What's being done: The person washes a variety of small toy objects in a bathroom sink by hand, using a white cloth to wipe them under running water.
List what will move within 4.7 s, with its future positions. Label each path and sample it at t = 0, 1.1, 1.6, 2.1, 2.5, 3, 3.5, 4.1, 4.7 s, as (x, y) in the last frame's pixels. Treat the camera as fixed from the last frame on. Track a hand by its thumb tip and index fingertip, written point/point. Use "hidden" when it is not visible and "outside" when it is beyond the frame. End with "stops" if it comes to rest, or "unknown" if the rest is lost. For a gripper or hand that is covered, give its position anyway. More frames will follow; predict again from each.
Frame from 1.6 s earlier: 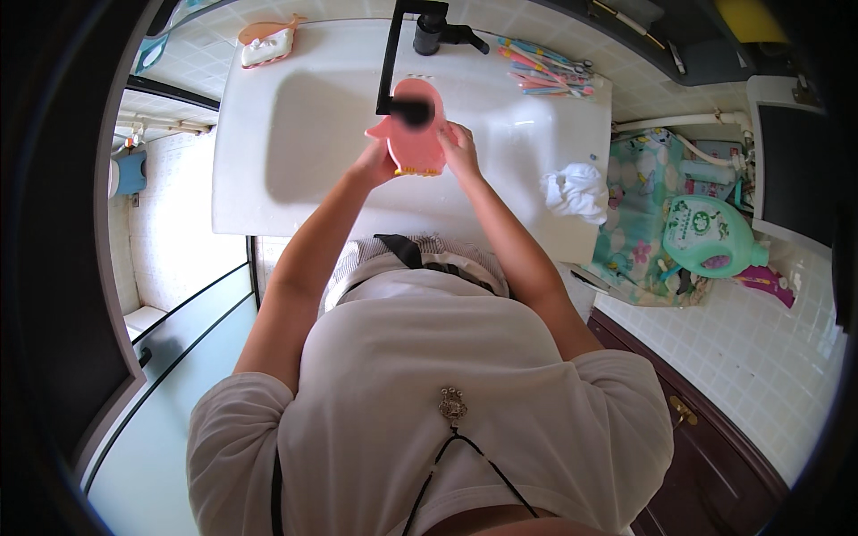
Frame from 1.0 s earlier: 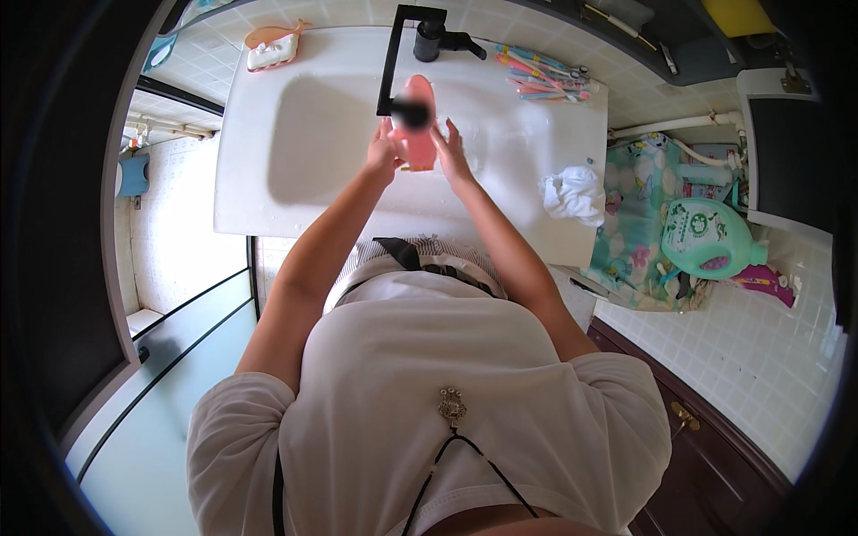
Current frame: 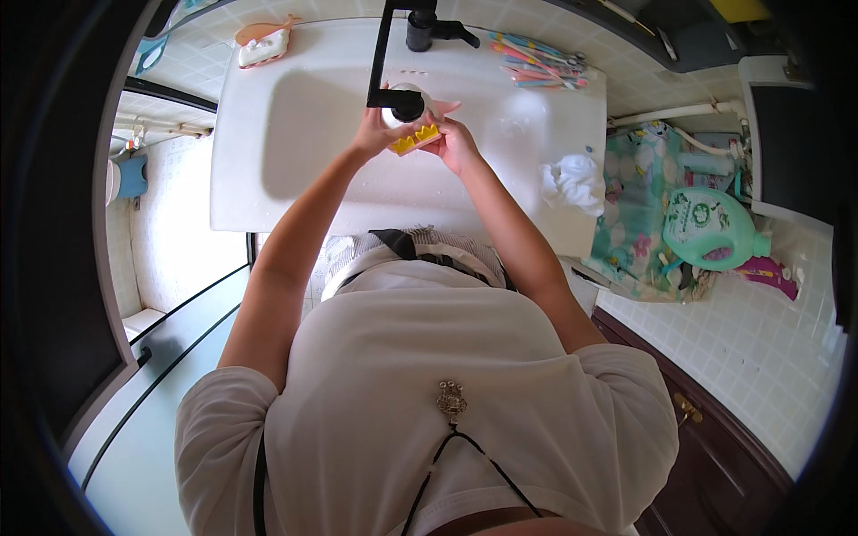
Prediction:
pink and white penguin-shaped holder: (410, 121) (411, 123) (408, 132) (412, 134) (464, 156) (481, 137) (488, 164) (475, 160) (485, 155)
left hand: (408, 119)/(386, 91) (399, 134)/(387, 104) (382, 117)/(395, 126) (414, 149)/(398, 130) (431, 120)/(445, 136) (451, 108)/(468, 149) (474, 127)/(495, 149) (471, 146)/(449, 141) (485, 146)/(446, 130)
right hand: (429, 115)/(420, 119) (431, 110)/(419, 119) (431, 141)/(423, 136) (440, 147)/(437, 136) (485, 146)/(487, 155) (498, 129)/(508, 124) (515, 163)/(519, 155) (539, 177)/(557, 164) (593, 191)/(600, 187)

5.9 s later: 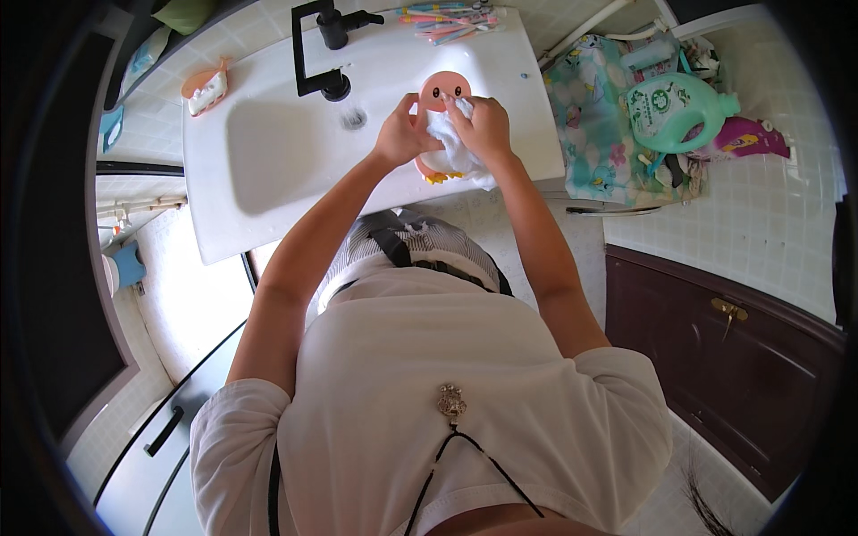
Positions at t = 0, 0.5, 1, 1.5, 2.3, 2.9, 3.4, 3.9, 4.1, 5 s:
pink and white penguin-shaped holder: (442, 123) (447, 143) (467, 133) (473, 113) (441, 110) (457, 67) (465, 109) (403, 107) (406, 141) (398, 138)
white cloth: (454, 143) (484, 134) (489, 108) (488, 164) (507, 86) (432, 90) (457, 67) (425, 95) (396, 118) (421, 122)
left hand: (439, 144)/(424, 101) (438, 152)/(435, 106) (458, 138)/(450, 103) (437, 100)/(467, 108) (407, 87)/(442, 88) (438, 75)/(465, 75) (446, 75)/(472, 75) (398, 84)/(426, 83) (385, 101)/(410, 96) (388, 114)/(420, 115)
right hand: (444, 104)/(458, 111) (481, 77)/(469, 75) (474, 64)/(469, 82) (492, 78)/(474, 77) (577, 35)/(552, 46) (434, 106)/(444, 68) (479, 68)/(483, 55) (443, 101)/(443, 95) (413, 130)/(406, 109) (439, 142)/(431, 131)

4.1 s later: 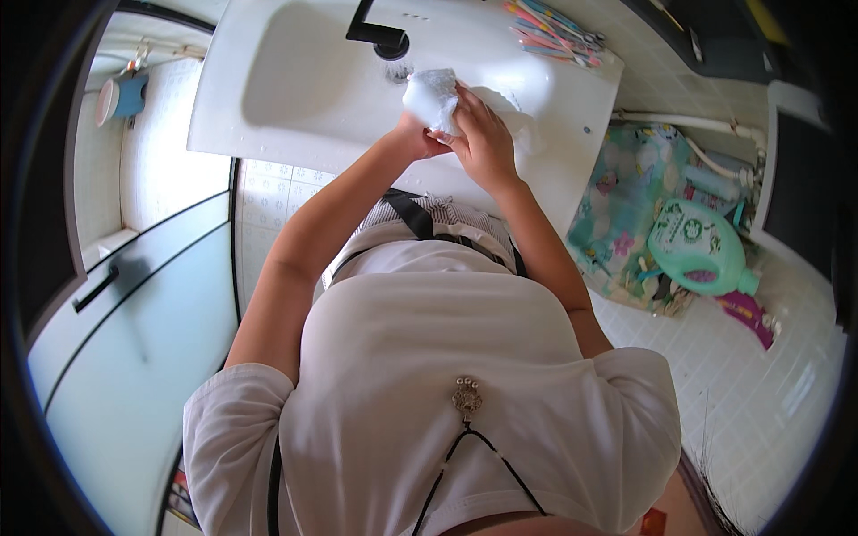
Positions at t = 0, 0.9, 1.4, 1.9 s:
pink and white penguin-shaped holder: (434, 130) (429, 120) (450, 120) (467, 93)
white cloth: (437, 102) (462, 117) (550, 112) (499, 106)
left hand: (437, 79)/(465, 87) (433, 92)/(463, 109) (442, 89)/(467, 107) (467, 68)/(497, 87)
right hand: (445, 129)/(450, 105) (464, 153)/(462, 139) (601, 107)/(602, 94) (472, 133)/(482, 108)

